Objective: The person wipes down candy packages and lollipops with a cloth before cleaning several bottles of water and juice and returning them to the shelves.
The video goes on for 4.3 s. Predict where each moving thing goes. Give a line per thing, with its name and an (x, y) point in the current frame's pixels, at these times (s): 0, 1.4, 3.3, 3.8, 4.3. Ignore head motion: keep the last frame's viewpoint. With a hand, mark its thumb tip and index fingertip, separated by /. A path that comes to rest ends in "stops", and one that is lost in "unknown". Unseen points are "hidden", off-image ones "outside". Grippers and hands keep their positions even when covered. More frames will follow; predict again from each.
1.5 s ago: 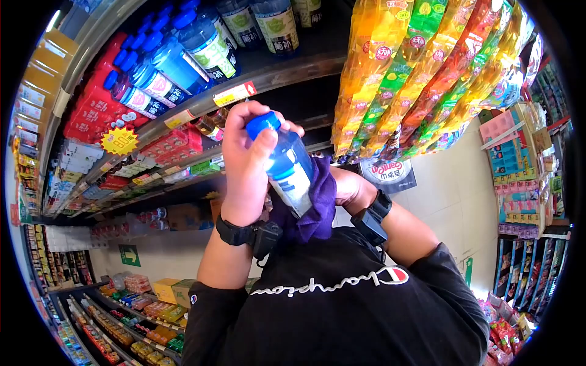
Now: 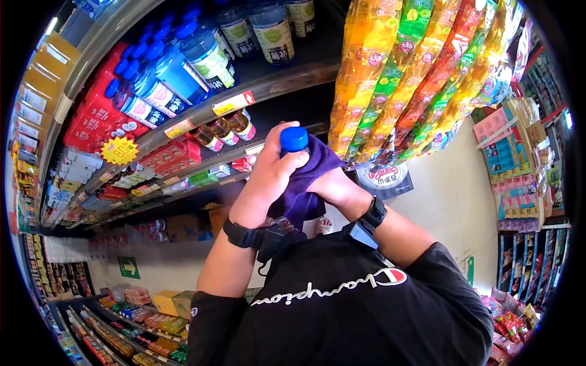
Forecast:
purple cloth: (307, 183) (299, 154) (360, 172) (395, 171) (383, 182)
blue-capped water bottle with green label: (295, 156) (267, 117) (245, 53) stops
left hand: (303, 151)/(296, 126) (255, 137)/(271, 124) (264, 18)/outside outside (249, 3)/outside
right hand: (285, 180)/(286, 142) (277, 160)/(290, 123) (374, 178)/(354, 150) (408, 158)/(383, 132) (400, 148)/(373, 142)

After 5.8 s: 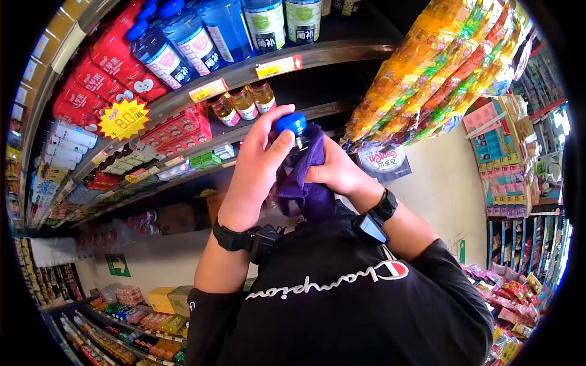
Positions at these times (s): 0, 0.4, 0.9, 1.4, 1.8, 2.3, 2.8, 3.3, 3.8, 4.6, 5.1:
purple cloth: (307, 178) (310, 198) (300, 123) (293, 147) (294, 148) (328, 130) (374, 105) (396, 91) (400, 99) (422, 140) (435, 134)
blue-capped water bottle with green label: (293, 151) (282, 154) (276, 124) (280, 133) (294, 133) (321, 130) (349, 143) (354, 112) (354, 42) outside (346, 14)
left hand: (296, 126)/(293, 105) (262, 102)/(252, 96) (277, 97)/(255, 96) (273, 124)/(262, 96) (314, 167)/(269, 114) (332, 183)/(301, 132) (366, 179)/(360, 145) (370, 139)/(346, 106) (381, 70)/(350, 48) (361, 20)/(331, 9) (284, 117)/(275, 103)
right hand: (300, 168)/(292, 135) (303, 164)/(274, 155) (274, 148)/(281, 115) (278, 141)/(276, 105) (293, 121)/(283, 107) (328, 104)/(328, 83) (376, 80)/(368, 72) (392, 79)/(394, 54) (398, 101)/(386, 77) (436, 123)/(413, 117) (442, 122)/(423, 112)

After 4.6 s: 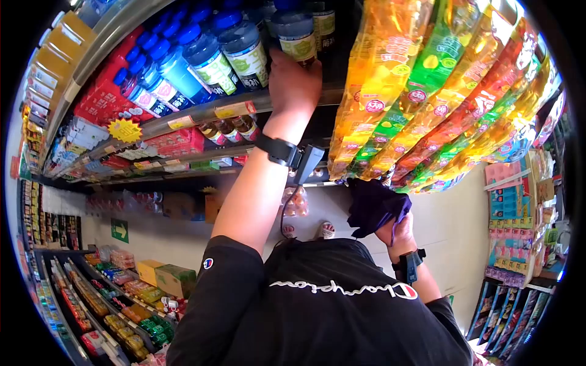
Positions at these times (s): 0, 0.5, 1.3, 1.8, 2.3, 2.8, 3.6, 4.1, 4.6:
purple cloth: (375, 206) (386, 205) (333, 233) (303, 230) (273, 206) (259, 208) (246, 185) (245, 185) (255, 197)
blue-capped water bottle with green label: (295, 35) (301, 58) stops
red-capped glass juice bottle: (246, 126) (246, 126) (247, 126) (244, 129) (248, 180) (235, 181) (240, 206) (235, 194) (251, 212)
left hand: (319, 61)/(285, 51) (246, 153)/(239, 139) (245, 119)/(235, 110) (250, 124)/(238, 113) (241, 151)/(237, 146) (214, 162)/(239, 159) (221, 171)/(246, 175) (220, 189)/(242, 196) (202, 173)/(206, 181)
right hand: (399, 189)/(374, 177) (397, 194)/(383, 175) (322, 236)/(332, 220) (289, 234)/(291, 228) (250, 199)/(256, 171) (233, 201)/(241, 175) (232, 174)/(227, 157) (221, 181)/(223, 161) (234, 200)/(227, 192)

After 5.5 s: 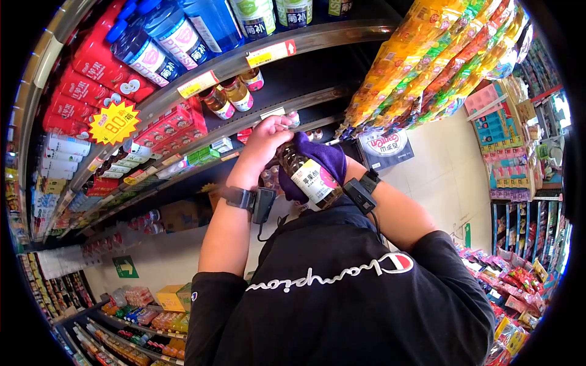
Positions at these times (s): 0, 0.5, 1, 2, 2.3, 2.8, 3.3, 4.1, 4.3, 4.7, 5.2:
purple cloth: (325, 160) (325, 159) (319, 161) (331, 135) (289, 153) (346, 147) (417, 149) (405, 143) (388, 146) (368, 166) (359, 145)
red-capped glass juice bottle: (309, 176) (304, 168) (282, 136) (294, 133) (291, 118) (288, 95) (287, 73) (284, 74) stops
red-capped glass juice bottle: (237, 94) (237, 94) (237, 94) (237, 94) (237, 94) (237, 94) (237, 94) (237, 94) (237, 94) (243, 97) (251, 118)
left hand: (292, 130)/(294, 123) (282, 122)/(280, 127) (255, 104)/(254, 105) (306, 134)/(293, 120) (317, 148)/(312, 127) (309, 91)/(294, 83) (292, 55)/(283, 50) (290, 69)/(276, 62) (259, 84)/(242, 77) (244, 75)/(233, 76) (257, 111)/(237, 102)
right hand: (301, 153)/(286, 158) (298, 174)/(287, 153) (304, 126)/(285, 141) (302, 148)/(296, 113) (292, 119)/(290, 117) (363, 126)/(353, 126) (442, 130)/(417, 122) (386, 133)/(387, 125) (373, 140)/(375, 131) (348, 160)/(342, 145) (341, 139)/(328, 119)

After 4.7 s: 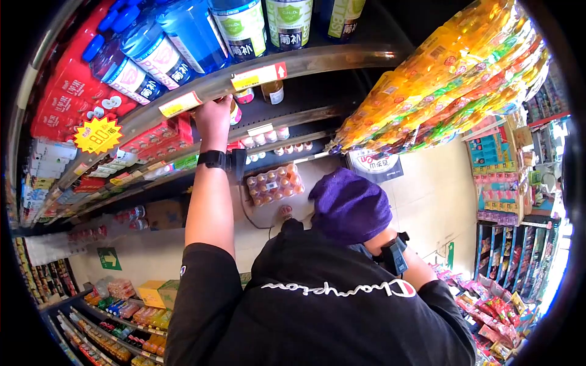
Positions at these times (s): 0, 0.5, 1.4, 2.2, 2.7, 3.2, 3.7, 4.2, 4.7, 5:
purple cloth: (350, 206) (342, 187) (299, 188) (273, 205) (278, 181) (275, 167) (289, 183) (287, 163) (279, 176) (293, 182)
red-capped glass juice bottle: (231, 112) (235, 139) (268, 189) (242, 178) (269, 169) (264, 167) (264, 194) (260, 191) (256, 143) (238, 121)
left hand: (233, 90)/(221, 90) (241, 135)/(222, 123) (273, 185)/(258, 165) (239, 153)/(234, 135) (226, 163)/(232, 153) (271, 200)/(282, 172) (271, 212)/(275, 182) (248, 192)/(281, 181) (262, 163)/(256, 146) (258, 139)/(252, 122)
right hand: (329, 197)/(325, 182) (324, 178)/(313, 157) (254, 187)/(252, 176) (253, 203)/(239, 159) (279, 152)/(269, 139) (279, 144)/(276, 117) (287, 148)/(285, 139) (295, 125)/(280, 123) (276, 158)/(276, 147) (324, 149)/(298, 147)

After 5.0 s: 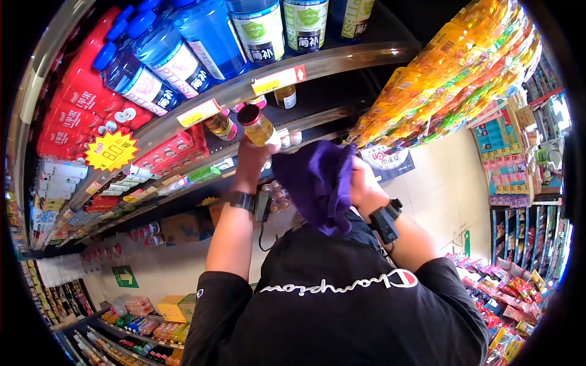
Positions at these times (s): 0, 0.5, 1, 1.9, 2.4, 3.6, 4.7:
purple cloth: (319, 183) (415, 178) (416, 181) (336, 180) (282, 179) (296, 200) (306, 162)
red-capped glass juice bottle: (258, 127) (258, 106) stops
red-capped glass juice bottle: (221, 125) (221, 125) (221, 125) (243, 162) (253, 165) (293, 165) (312, 137)
left hand: (278, 143)/(270, 127) (275, 112)/(257, 103) (253, 123)/(245, 120) (233, 153)/(223, 147) (267, 152)/(259, 144) (289, 138)/(295, 134) (322, 182)/(307, 158)
right hand: (346, 147)/(321, 148) (420, 184)/(403, 167) (391, 193)/(396, 169) (321, 171)/(311, 153) (285, 197)/(279, 155) (289, 183)/(278, 152) (298, 143)/(297, 119)

